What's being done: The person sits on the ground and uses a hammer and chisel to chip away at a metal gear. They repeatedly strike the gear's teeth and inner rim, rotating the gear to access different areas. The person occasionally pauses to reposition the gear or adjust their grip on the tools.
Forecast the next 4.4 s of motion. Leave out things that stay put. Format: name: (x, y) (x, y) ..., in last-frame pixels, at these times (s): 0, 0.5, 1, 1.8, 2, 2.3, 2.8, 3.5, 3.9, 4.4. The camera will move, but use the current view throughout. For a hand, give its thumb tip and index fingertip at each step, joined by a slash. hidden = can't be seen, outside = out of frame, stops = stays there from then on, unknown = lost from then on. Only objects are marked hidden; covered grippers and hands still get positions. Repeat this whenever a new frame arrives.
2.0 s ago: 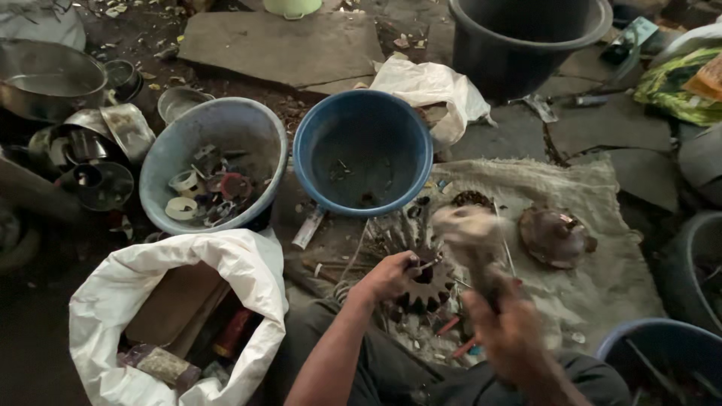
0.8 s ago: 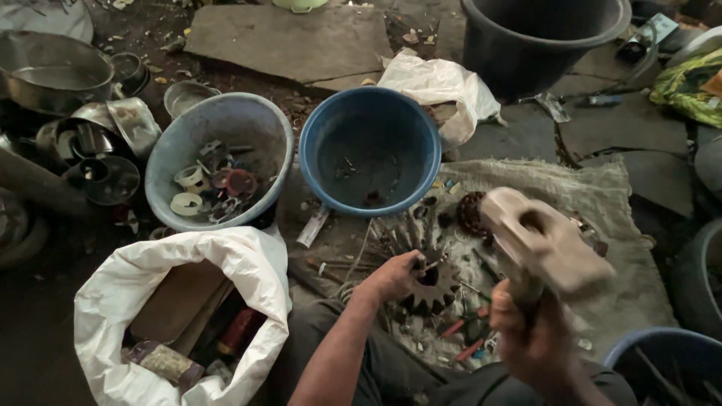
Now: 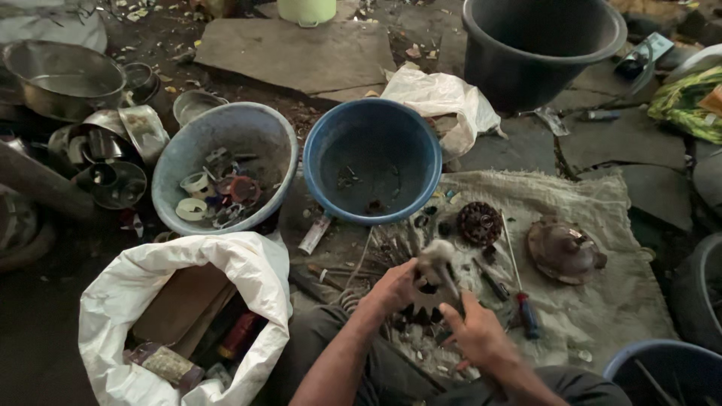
metal-handled hammer: (446, 276) (463, 273) (468, 259) (469, 271) (518, 281) (459, 259) (444, 285) (466, 337) (460, 348) (460, 374)
coiled metal heating element: (354, 293) (354, 299) (357, 295) (353, 296) (354, 294) (351, 285) (352, 290) (370, 308) (364, 309) (406, 306)
left hand: (424, 285)/(426, 268) (431, 294)/(426, 281) (419, 288)/(420, 276) (419, 283)/(415, 275) (418, 279)/(415, 273) (416, 275)/(415, 264) (418, 295)/(412, 271) (423, 329)/(420, 315) (398, 307)/(394, 303) (411, 323)/(398, 324)
right hand: (442, 302)/(453, 300) (448, 304)/(453, 302) (453, 291)/(467, 287) (466, 308)/(473, 311) (478, 305)/(483, 294) (456, 302)/(457, 312) (442, 320)/(446, 333) (450, 342)/(454, 338) (454, 331)/(474, 310) (473, 310)/(480, 284)

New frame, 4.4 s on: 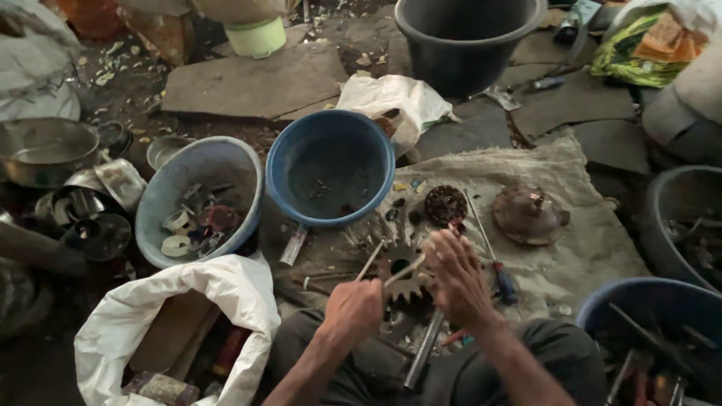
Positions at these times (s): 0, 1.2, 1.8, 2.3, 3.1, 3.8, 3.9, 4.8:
coiled metal heating element: (370, 282) (363, 302) (368, 303) (369, 304) (376, 284) (355, 309) (353, 310) (382, 285)
left hand: (380, 297)/(370, 301) (378, 309)/(360, 322) (381, 314)/(368, 318) (377, 330)/(369, 329) (387, 290)/(376, 297) (394, 313)/(390, 334) (392, 315)/(392, 335) (400, 290)/(397, 295)
right hand: (428, 273)/(428, 248) (427, 301)/(427, 298) (411, 309)/(434, 306) (416, 310)/(438, 303) (419, 281)/(419, 275) (413, 303)/(417, 294) (416, 304)/(418, 297) (423, 291)/(419, 293)

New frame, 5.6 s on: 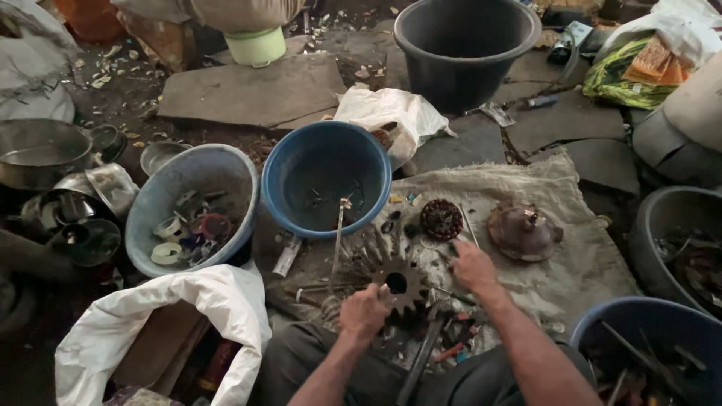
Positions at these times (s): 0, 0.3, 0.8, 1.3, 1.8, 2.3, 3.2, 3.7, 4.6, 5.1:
metal-handled hammer: (434, 328) (434, 328) (434, 328) (434, 328) (434, 328) (434, 328) (419, 323) (404, 344) stops
coiled metal heating element: (342, 284) (363, 284) (373, 278) (374, 287) (371, 278) (376, 285) (376, 266) (372, 270) stops
dark metal pliers: hidden hidden hidden hidden hidden hidden hidden hidden (409, 306) (395, 299)
left hand: (386, 287)/(377, 295) (400, 283)/(398, 282) (404, 297)/(410, 284) (376, 288)/(365, 294) (375, 276)/(368, 278) (389, 277)/(371, 280) (376, 254)/(371, 263) (371, 258)/(365, 265) (367, 267)/(360, 275) (370, 275)/(361, 277)
right hand: (454, 257)/(454, 243) (426, 292)/(424, 279) (402, 285)/(403, 289) (417, 280)/(415, 279) (396, 321)/(395, 316) (396, 330)/(389, 323) (418, 356)/(428, 347) (410, 354)/(412, 351) (412, 314)/(409, 303) (400, 295)/(402, 293)

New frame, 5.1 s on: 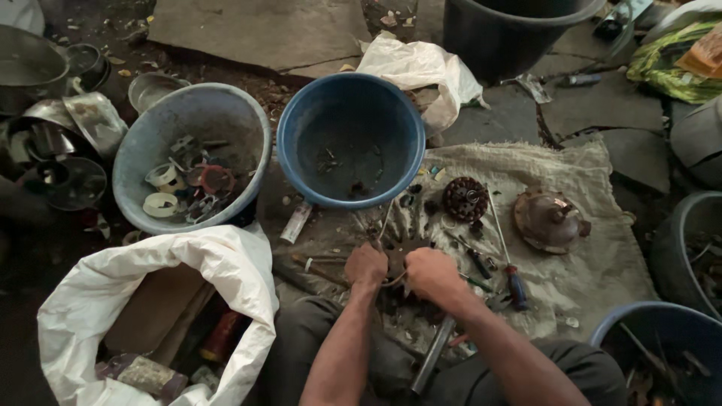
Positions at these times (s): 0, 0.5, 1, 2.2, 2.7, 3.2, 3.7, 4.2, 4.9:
metal-handled hammer: (444, 330) (444, 330) (444, 330) (460, 345) (465, 342) (461, 334) (496, 281) (500, 266) (506, 271)
coiled metal heating element: (378, 250) (379, 250) (386, 252) (387, 256) (390, 261) (389, 255) (381, 257) stops
dark metal pliers: (406, 280) (400, 271) (403, 241) hidden hidden hidden hidden hidden hidden
left hand: (381, 252)/(370, 253) (377, 255)/(373, 254) (414, 273)/(412, 264) (416, 282)/(412, 256) (416, 271)/(405, 252) (411, 272)/(401, 249) (411, 276)/(403, 252) (404, 283)/(405, 252) (403, 286)/(401, 254)
right hand: (416, 278)/(418, 275) (405, 274)/(411, 273) (397, 249)/(399, 225) (453, 304)/(448, 310) (447, 303)/(447, 304) (449, 303)/(448, 308) (472, 303)/(475, 283) (490, 308)/(489, 284) (472, 296)/(486, 287)

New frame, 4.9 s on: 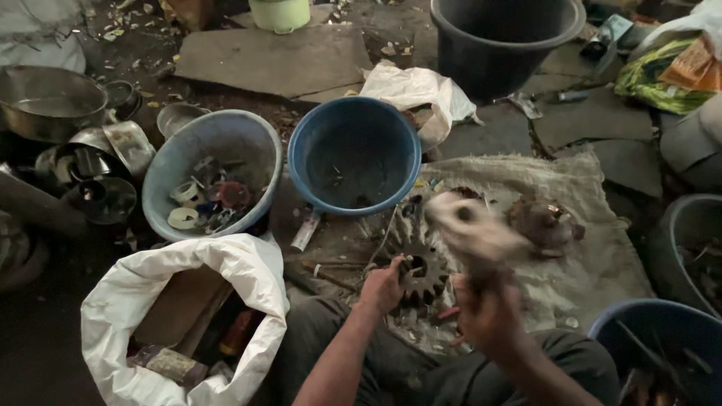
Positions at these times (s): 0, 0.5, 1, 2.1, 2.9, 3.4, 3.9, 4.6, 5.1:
metal-handled hammer: (476, 248) (463, 247) (474, 263) (448, 312) (470, 309) stops
coiled metal heating element: (378, 255) (374, 256) (376, 257) (373, 267) (420, 282) (400, 267) (403, 270) (375, 254) (354, 262)
small copper tube scrap: hidden hidden hidden hidden hidden hidden hidden (468, 247) (545, 246)
left hand: (400, 285)/(397, 254) (404, 286)/(396, 260) (402, 287)/(396, 262) (381, 271)/(362, 271) (417, 285)/(417, 286) (409, 278)/(401, 270) (402, 271)/(395, 270) (382, 266)/(368, 264) (364, 266)/(340, 262)
right hand: (456, 281)/(469, 273) (457, 287)/(469, 261) (459, 294)/(471, 274) (438, 306)/(469, 286) (429, 292)/(427, 285) (426, 310)/(426, 305) (419, 284)/(410, 289) (481, 253)/(473, 243) (558, 243)/(552, 240)

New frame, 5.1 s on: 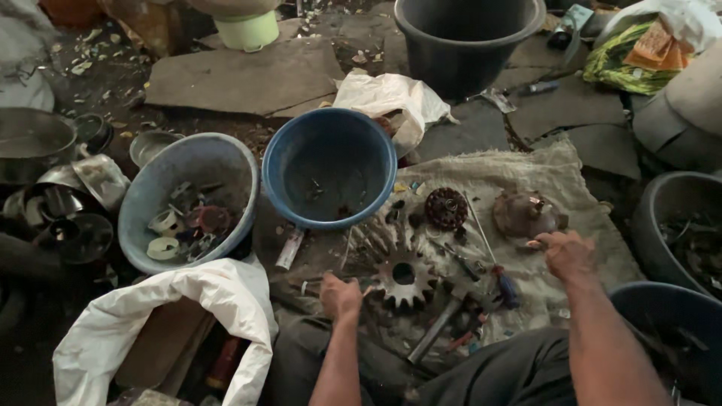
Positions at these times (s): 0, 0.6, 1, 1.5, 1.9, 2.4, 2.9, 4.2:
metal-handled hammer: (450, 310) (450, 310) (450, 310) (446, 327) (452, 317) (396, 281) (399, 272) (396, 285)
coiled metal heating element: (342, 276) (343, 276) (350, 298) (346, 299) stops
left hand: (352, 280)/(328, 277) (353, 261)/(349, 266) (408, 296)/(408, 296) (383, 289)/(376, 292) (386, 292)/(380, 305) (380, 293)/(374, 296) (378, 294)/(375, 303) (386, 282)/(374, 290)
right hand: (547, 241)/(540, 237) (445, 281)/(432, 275) (424, 296)/(416, 291) (434, 306)/(459, 298) (447, 296)/(446, 306) (406, 302)/(421, 301) (407, 297)/(426, 303) (406, 303)/(421, 302)

